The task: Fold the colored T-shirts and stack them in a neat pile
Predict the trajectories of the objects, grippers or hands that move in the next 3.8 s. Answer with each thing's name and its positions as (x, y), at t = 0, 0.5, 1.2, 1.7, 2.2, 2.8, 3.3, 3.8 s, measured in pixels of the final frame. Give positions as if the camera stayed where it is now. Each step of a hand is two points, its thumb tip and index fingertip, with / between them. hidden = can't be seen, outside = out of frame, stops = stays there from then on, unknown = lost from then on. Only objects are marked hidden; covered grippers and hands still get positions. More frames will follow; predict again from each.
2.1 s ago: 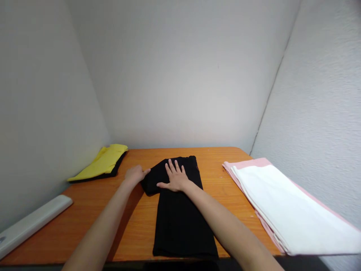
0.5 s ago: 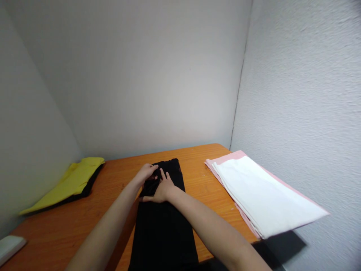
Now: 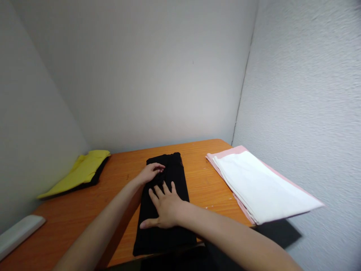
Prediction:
black T-shirt: (168, 188) (168, 206) (161, 230) (158, 234) (156, 206) (154, 194) (155, 201) (172, 212)
left hand: (163, 170)/(165, 169) (166, 182)/(168, 172) outside/(158, 215) (148, 262)/(160, 233) (142, 203)/(138, 192) (157, 201)/(148, 186) (154, 208)/(151, 193) unknown
right hand: (138, 228)/(149, 190) outside/(136, 229) (209, 258)/(181, 229) (197, 239)/(190, 240) (177, 192)/(185, 195) (158, 201)/(163, 181) (158, 210)/(165, 186) (183, 207)/(191, 196)

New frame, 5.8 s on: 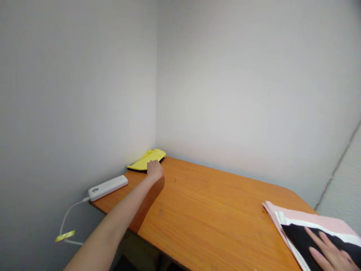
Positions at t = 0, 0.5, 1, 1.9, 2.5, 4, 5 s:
yellow T-shirt: (147, 159) (158, 161) (172, 165) (196, 211) (209, 222) (200, 221) (199, 204)

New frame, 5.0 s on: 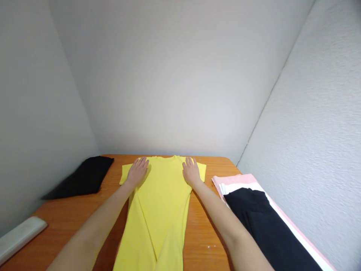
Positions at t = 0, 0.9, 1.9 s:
yellow T-shirt: (159, 211) (159, 231) (163, 212)
left hand: (146, 168)/(147, 161) (104, 249)/(102, 254) (140, 176)/(136, 169)
right hand: (182, 170)/(184, 165) (201, 239)/(204, 249) (182, 175)/(189, 167)

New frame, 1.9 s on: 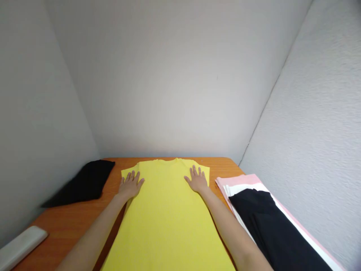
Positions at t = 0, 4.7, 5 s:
yellow T-shirt: (166, 215) (165, 215) (159, 213)
right hand: (185, 176)/(191, 168) (147, 180)/(155, 165) (146, 181)/(154, 166)

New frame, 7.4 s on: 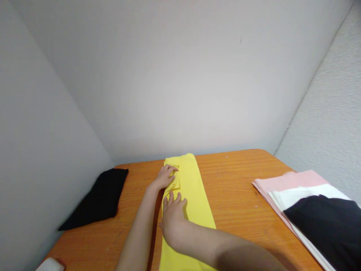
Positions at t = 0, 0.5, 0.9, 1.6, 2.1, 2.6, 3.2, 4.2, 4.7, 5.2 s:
yellow T-shirt: (192, 212) (192, 212) (198, 231) outside outside hidden outside outside hidden hidden
left hand: (173, 177)/(178, 172) (176, 175)/(179, 172) (179, 174)/(180, 168) (176, 257)/(183, 242) outside outside (163, 200)/(159, 193) (179, 217)/(177, 206) unknown
right hand: (163, 218)/(163, 199) (165, 213)/(164, 200) (158, 240)/(163, 209) outside outside outside (206, 192)/(209, 188) (194, 235)/(196, 204) outside outside

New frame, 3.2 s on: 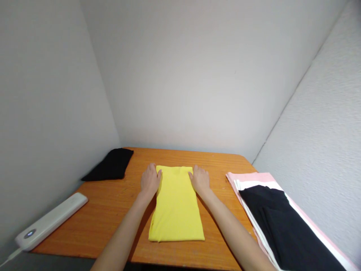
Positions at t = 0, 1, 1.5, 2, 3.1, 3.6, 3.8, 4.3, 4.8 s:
yellow T-shirt: (176, 203) (181, 220) (209, 224) (278, 232) (299, 211) (287, 217) stops
black T-shirt with white logo: (112, 166) (112, 166) (112, 166) (112, 166) (112, 166) (111, 163) (116, 163) (167, 202) (173, 211)
left hand: (161, 171)/(157, 167) (170, 183)/(169, 178) unknown
right hand: (191, 172)/(194, 172) (177, 195)/(182, 180) (210, 229)/(220, 225) (264, 243)/(271, 250) (251, 201)/(254, 187) unknown

